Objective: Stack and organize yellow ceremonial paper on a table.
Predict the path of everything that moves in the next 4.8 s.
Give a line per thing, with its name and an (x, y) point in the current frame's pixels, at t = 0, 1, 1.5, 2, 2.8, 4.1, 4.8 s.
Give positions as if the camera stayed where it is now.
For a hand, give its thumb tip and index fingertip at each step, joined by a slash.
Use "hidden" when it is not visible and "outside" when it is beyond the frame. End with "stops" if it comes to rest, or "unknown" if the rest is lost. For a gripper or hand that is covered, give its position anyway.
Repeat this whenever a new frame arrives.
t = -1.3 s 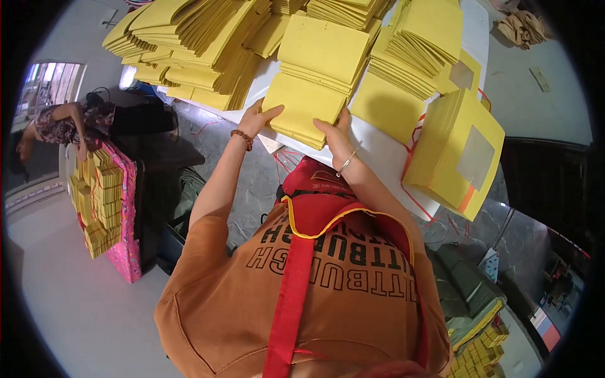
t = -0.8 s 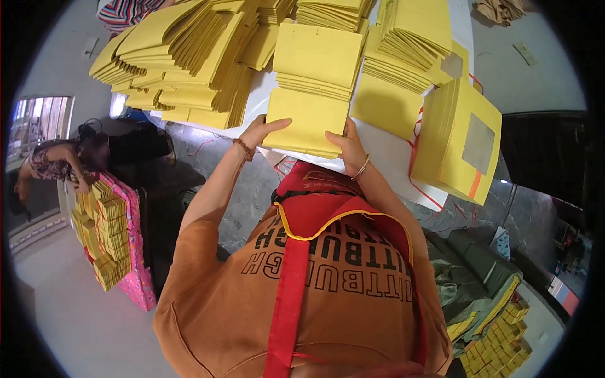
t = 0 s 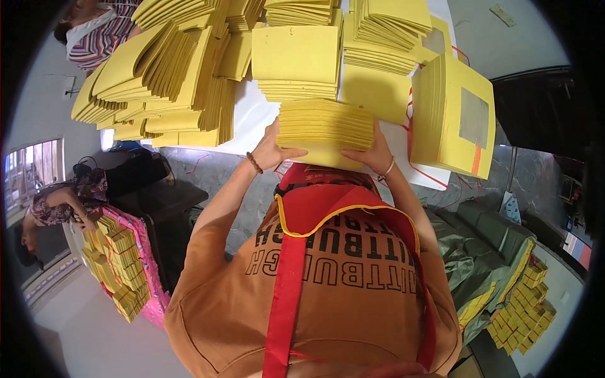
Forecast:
stack of folded yellow paper: (324, 130) (362, 104) (388, 133) (483, 135) hidden outside outside
left hand: (304, 155)/(296, 111) (331, 133)/(322, 72) (334, 209)/(322, 71) (480, 202)/(469, 72) unknown
right hand: (345, 151)/(357, 113) (392, 126)/(371, 110) (414, 172)/(429, 137) (510, 178)/(513, 139) unknown

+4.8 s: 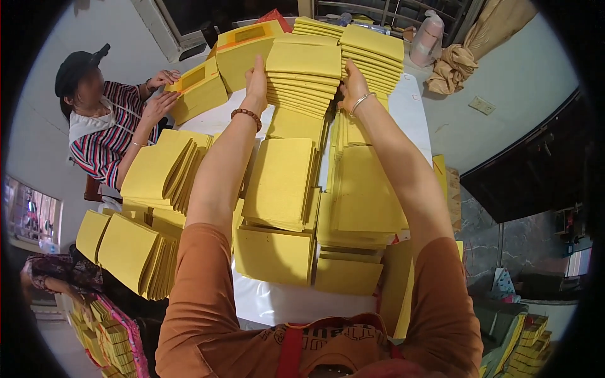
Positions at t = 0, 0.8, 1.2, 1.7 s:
stack of folded yellow paper: (302, 76) (303, 95) stops
thick yellow paper stack with silver foil and orange stripe: (399, 286) (399, 286) (399, 286) (417, 274)
left hand: (260, 54)/(261, 66) (413, 307)/(426, 298) (399, 311)/(404, 292) (380, 284)/(381, 277)
right hand: (350, 54)/(341, 63) (451, 123)/(441, 113) (486, 238)/(474, 224) (440, 277)/(425, 267)

